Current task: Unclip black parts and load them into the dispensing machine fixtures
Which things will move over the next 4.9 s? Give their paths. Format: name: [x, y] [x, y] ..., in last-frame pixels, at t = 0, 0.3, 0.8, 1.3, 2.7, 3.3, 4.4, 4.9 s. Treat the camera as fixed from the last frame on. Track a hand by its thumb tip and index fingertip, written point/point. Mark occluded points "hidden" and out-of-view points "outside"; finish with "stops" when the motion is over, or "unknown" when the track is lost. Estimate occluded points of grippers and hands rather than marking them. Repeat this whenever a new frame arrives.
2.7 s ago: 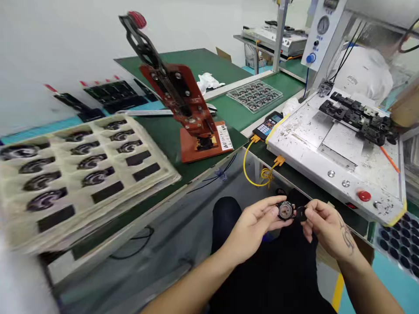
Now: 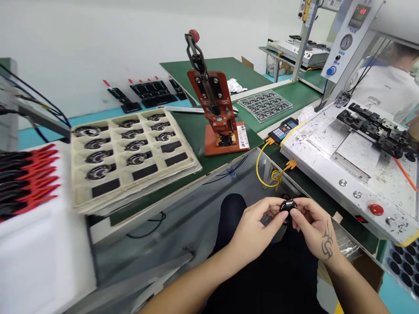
black round watch case: [287, 208] [284, 207] [237, 206] outside hidden hidden hidden hidden
glossy black round cover: [287, 206] [284, 205] [236, 203] outside hidden hidden hidden hidden
left hand: [285, 212]/[287, 207] [282, 210]/[283, 211] [236, 213]/[235, 206] unknown
right hand: [292, 210]/[288, 206] [287, 208]/[285, 209] [244, 205]/[237, 199] outside unknown

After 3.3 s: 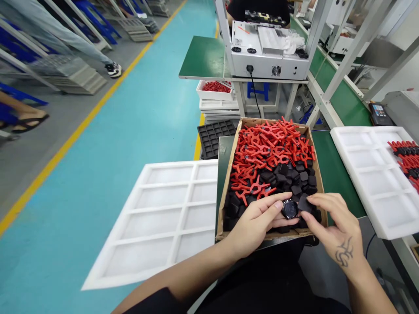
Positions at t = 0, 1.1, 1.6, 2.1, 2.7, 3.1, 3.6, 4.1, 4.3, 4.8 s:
black round watch case: [289, 209] [287, 207] [282, 207] [277, 212] [275, 211] [278, 201] [283, 204] [287, 206] stops
glossy black round cover: [289, 208] [287, 205] [282, 204] [277, 210] [275, 208] [278, 198] [284, 202] [287, 203] stops
black square pad: [304, 204] [290, 211] [284, 211] [277, 217] [275, 216] [278, 205] [282, 208] [286, 210] stops
red spring clip: hidden hidden hidden hidden hidden [307, 185] [306, 206] [305, 211] stops
left hand: [286, 203]/[294, 195] [291, 210]/[294, 197] [287, 213]/[289, 198] [277, 222]/[283, 202] [275, 219]/[281, 199] [283, 206]/[284, 190] [287, 209]/[286, 195] [289, 212]/[290, 197] stops
right hand: [306, 211]/[307, 202] [294, 218]/[289, 206] [296, 170]/[292, 170] [261, 161]/[261, 163] [260, 154]/[257, 157] [313, 187]/[315, 179] [315, 212]/[321, 201] [311, 216]/[325, 211] stops

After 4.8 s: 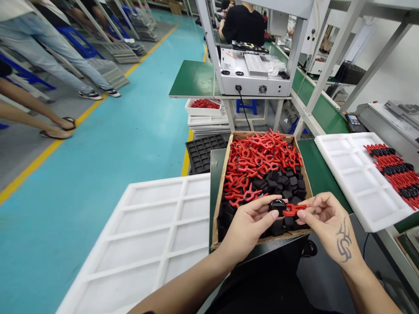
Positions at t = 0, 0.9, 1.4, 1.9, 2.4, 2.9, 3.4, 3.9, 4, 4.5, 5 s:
black round watch case: [278, 207] [278, 208] [280, 212] [298, 212] [308, 211] [317, 214] [319, 211] [317, 217] [316, 217] stops
glossy black round cover: [278, 204] [278, 205] [280, 209] [298, 209] [309, 208] [318, 211] [320, 209] [318, 213] [317, 213] stops
black square pad: [277, 210] [278, 211] [280, 215] [295, 214] [307, 212] [315, 215] [318, 213] [316, 220] [315, 219] stops
red spring clip: [294, 209] [293, 211] [294, 217] [312, 219] [322, 218] [331, 222] [332, 219] [328, 224] [326, 224] stops
red spring clip: hidden hidden hidden hidden hidden hidden [286, 199] [300, 208] [300, 207] [301, 209] [303, 210]
left hand: [281, 212]/[282, 198] [283, 213]/[284, 199] [285, 219]/[286, 203] [244, 153]/[249, 157] [264, 146]/[267, 145] [266, 162]/[264, 166] [291, 192]/[277, 195] [298, 201]/[291, 192] [298, 201]/[290, 193] [300, 204]/[291, 196] [301, 205]/[293, 198]
right hand: [299, 212]/[313, 209] [300, 212]/[313, 211] [296, 222]/[298, 213] [317, 219]/[312, 216] [330, 221]/[322, 216] [342, 223]/[330, 220] [342, 222]/[332, 218] [337, 228]/[329, 221] [335, 227]/[327, 221] stops

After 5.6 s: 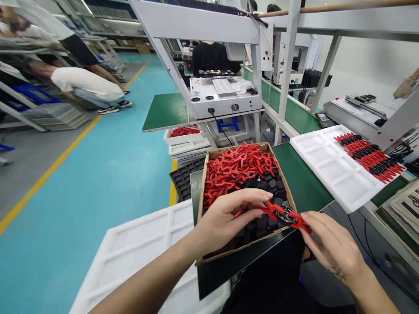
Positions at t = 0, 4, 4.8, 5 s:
left hand: [261, 212]/[270, 203] outside outside unknown

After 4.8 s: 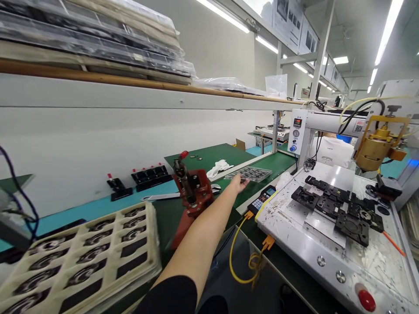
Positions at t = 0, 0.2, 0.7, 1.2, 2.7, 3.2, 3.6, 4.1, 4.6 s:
clear plastic tray of watch parts: [249, 174] [251, 175] [251, 205] [236, 268] outside outside outside outside outside
stack of beige compartment trays: [88, 260] [88, 260] [88, 260] [88, 260] [81, 275] [80, 252] [79, 257] [73, 279] [68, 282]
left hand: [244, 169]/[244, 171] [247, 170]/[249, 172] [251, 249]/[249, 245] outside outside [51, 296]/[63, 272] [60, 300]/[72, 276] outside/[80, 313] outside/[75, 312]

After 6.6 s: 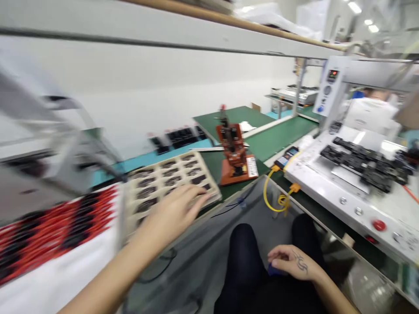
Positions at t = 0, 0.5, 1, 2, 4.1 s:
right hand: [271, 266]/[267, 263] [324, 262]/[319, 263] outside outside/[412, 299] unknown

